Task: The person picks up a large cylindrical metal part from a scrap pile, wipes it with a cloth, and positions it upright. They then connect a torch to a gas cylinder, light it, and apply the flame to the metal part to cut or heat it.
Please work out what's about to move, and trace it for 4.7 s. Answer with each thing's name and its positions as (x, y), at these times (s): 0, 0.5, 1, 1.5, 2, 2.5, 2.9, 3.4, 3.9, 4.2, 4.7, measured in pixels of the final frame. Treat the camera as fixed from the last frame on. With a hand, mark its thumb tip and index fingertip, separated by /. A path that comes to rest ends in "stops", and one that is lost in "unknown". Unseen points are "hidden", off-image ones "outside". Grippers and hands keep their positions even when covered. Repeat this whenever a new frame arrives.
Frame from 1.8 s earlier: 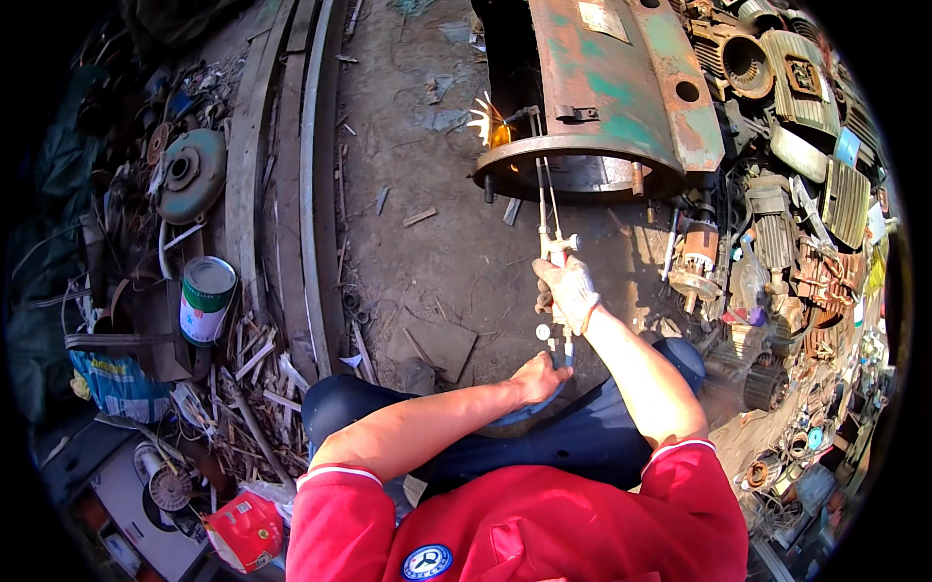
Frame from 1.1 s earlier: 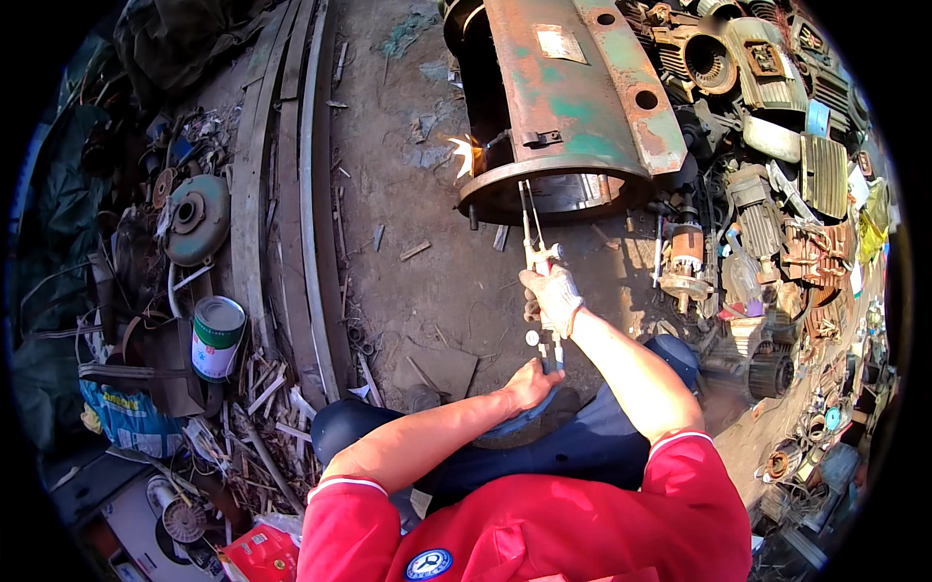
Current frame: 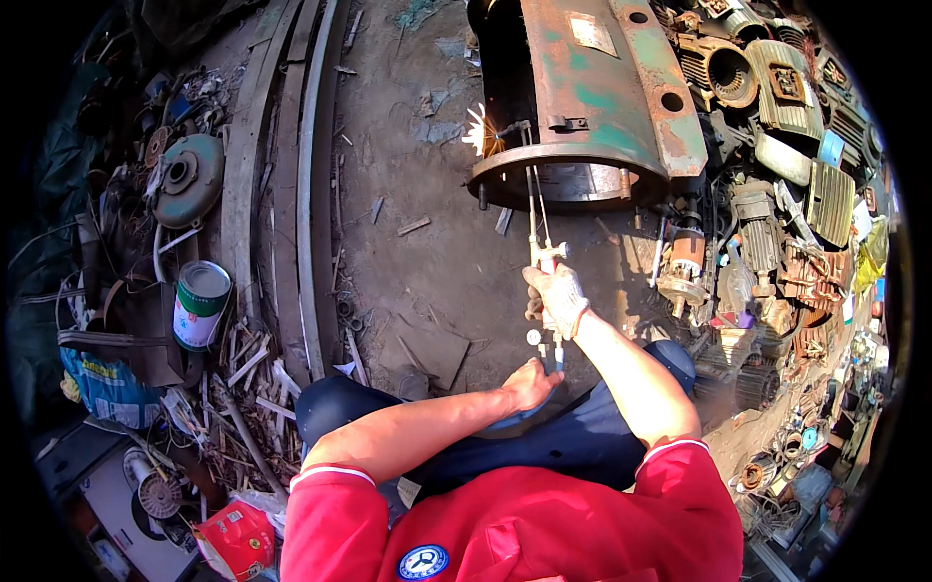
gas cutting torch with blue hoses: (542, 253) (546, 252) (546, 235) (546, 238) (549, 235) stops
left hand: (562, 373)/(538, 373) (568, 373)/(545, 374) (555, 351)/(535, 356) (557, 355)/(535, 355) (559, 355)/(539, 353) (557, 354)/(540, 360) (559, 354)/(539, 358) (560, 354)/(539, 355) (560, 355)/(539, 356) (558, 353)/(538, 353) (568, 361)/(543, 355)
right hand: (527, 271)/(535, 278) (530, 270)/(539, 277) (527, 252)/(534, 259) (528, 254)/(536, 263) (531, 253)/(537, 259) (532, 252)/(539, 257) stops

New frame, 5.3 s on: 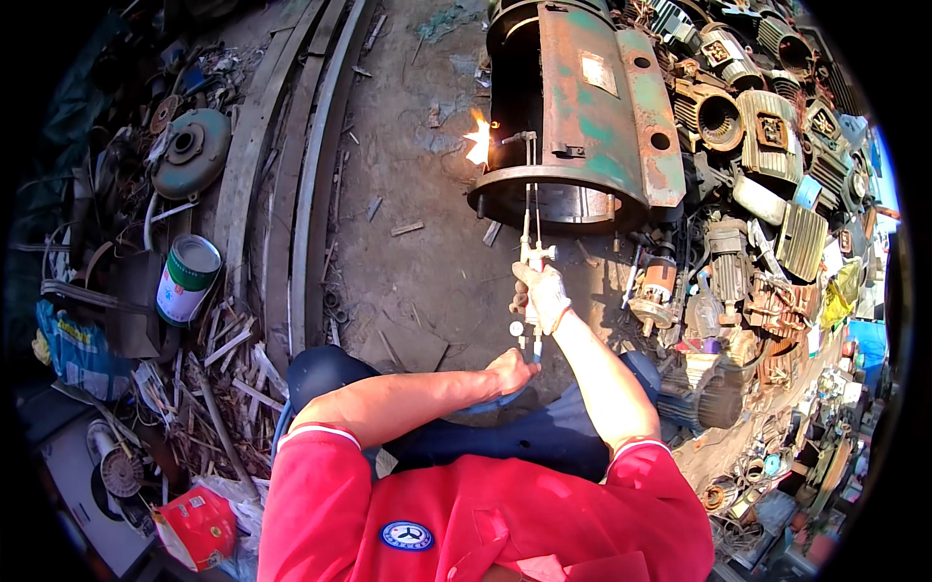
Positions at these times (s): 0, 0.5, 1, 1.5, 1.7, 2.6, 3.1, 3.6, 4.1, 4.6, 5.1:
gas cutting torch with blue hoses: (532, 253) (536, 246) (535, 238) (529, 250) (529, 241) (527, 242) (531, 242) (530, 233) (526, 236) (526, 260) (530, 266)
left hand: (541, 366)/(517, 370) (539, 359)/(517, 356) (539, 352)/(516, 348) (536, 361)/(512, 360) (531, 352)/(512, 353) (531, 351)/(512, 352) (535, 356)/(513, 355) (535, 345)/(514, 344) (534, 349)/(516, 351) (534, 372)/(511, 372) (536, 376)/(511, 374)
right hand: (517, 265)/(523, 273) (520, 256)/(527, 263) (518, 249)/(524, 256) (513, 263)/(517, 270) (512, 254)/(518, 261) (511, 252)/(517, 258) (516, 255)/(522, 259) (516, 246)/(521, 250) (511, 250)/(517, 253) (512, 272)/(518, 277) (514, 278)/(518, 283)

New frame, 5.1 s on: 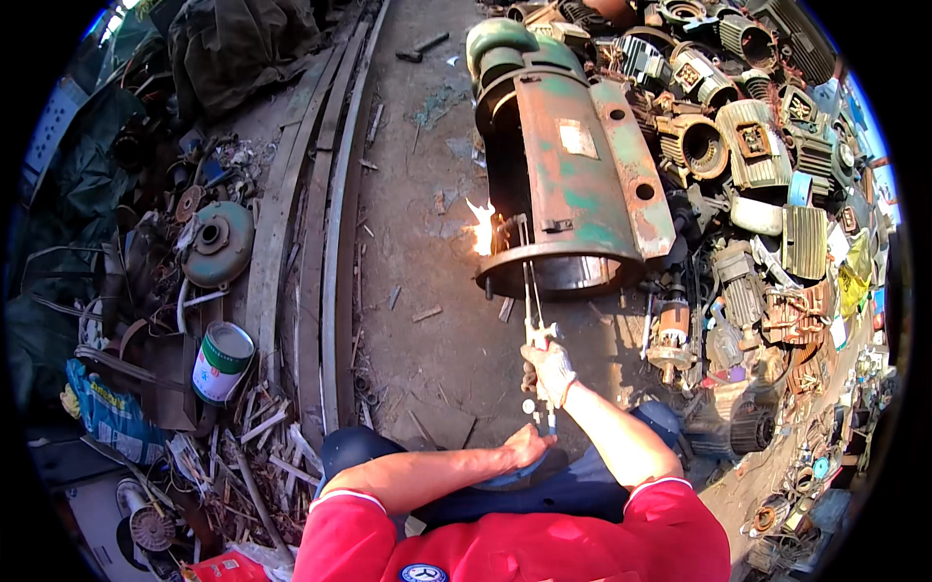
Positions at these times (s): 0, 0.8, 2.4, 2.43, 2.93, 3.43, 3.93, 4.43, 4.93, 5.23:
gas cutting torch with blue hoses: (536, 335) (530, 318) (536, 319) (534, 313) (533, 310) (531, 303) (528, 306) (531, 301) (523, 300) (533, 307)
left hand: (555, 436)/(532, 437) (550, 424)/(532, 426) (551, 415)/(534, 419) (551, 414)/(534, 417) (552, 415)/(531, 415) (551, 408)/(531, 410) (548, 407)/(528, 408) (545, 403)/(527, 404) (542, 402)/(525, 404) (543, 414)/(525, 412)
right hand: (521, 349)/(527, 353) (519, 334)/(525, 337) (522, 328)/(527, 332) (522, 327)/(527, 330) (522, 324)/(530, 326) (519, 317)/(526, 319) (516, 317)/(523, 320) (516, 314)/(524, 316) (510, 313)/(518, 318) (525, 311)/(529, 323)

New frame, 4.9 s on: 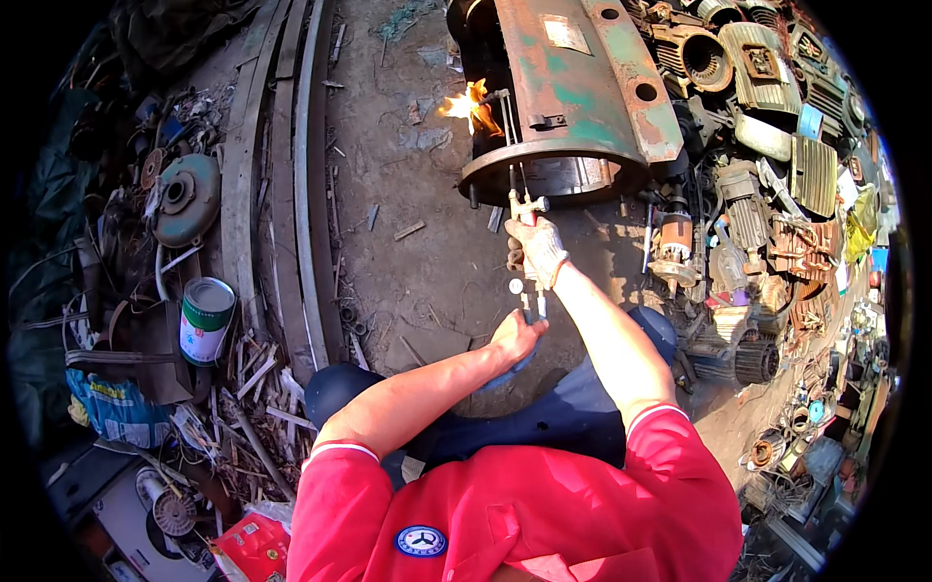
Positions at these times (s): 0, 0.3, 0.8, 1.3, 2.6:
gas cutting torch with blue hoses: (521, 208) (533, 216) (556, 234) (546, 262) (533, 269)
left hand: (547, 322)/(527, 323) (547, 335)/(528, 333) (481, 349)/(477, 319) (454, 309)/(443, 292) (442, 339)/(433, 318)
right hand: (507, 223)/(516, 228) (524, 221)/(529, 233) (547, 243)/(550, 254) (536, 272)/(533, 279) (525, 288)/(523, 291)

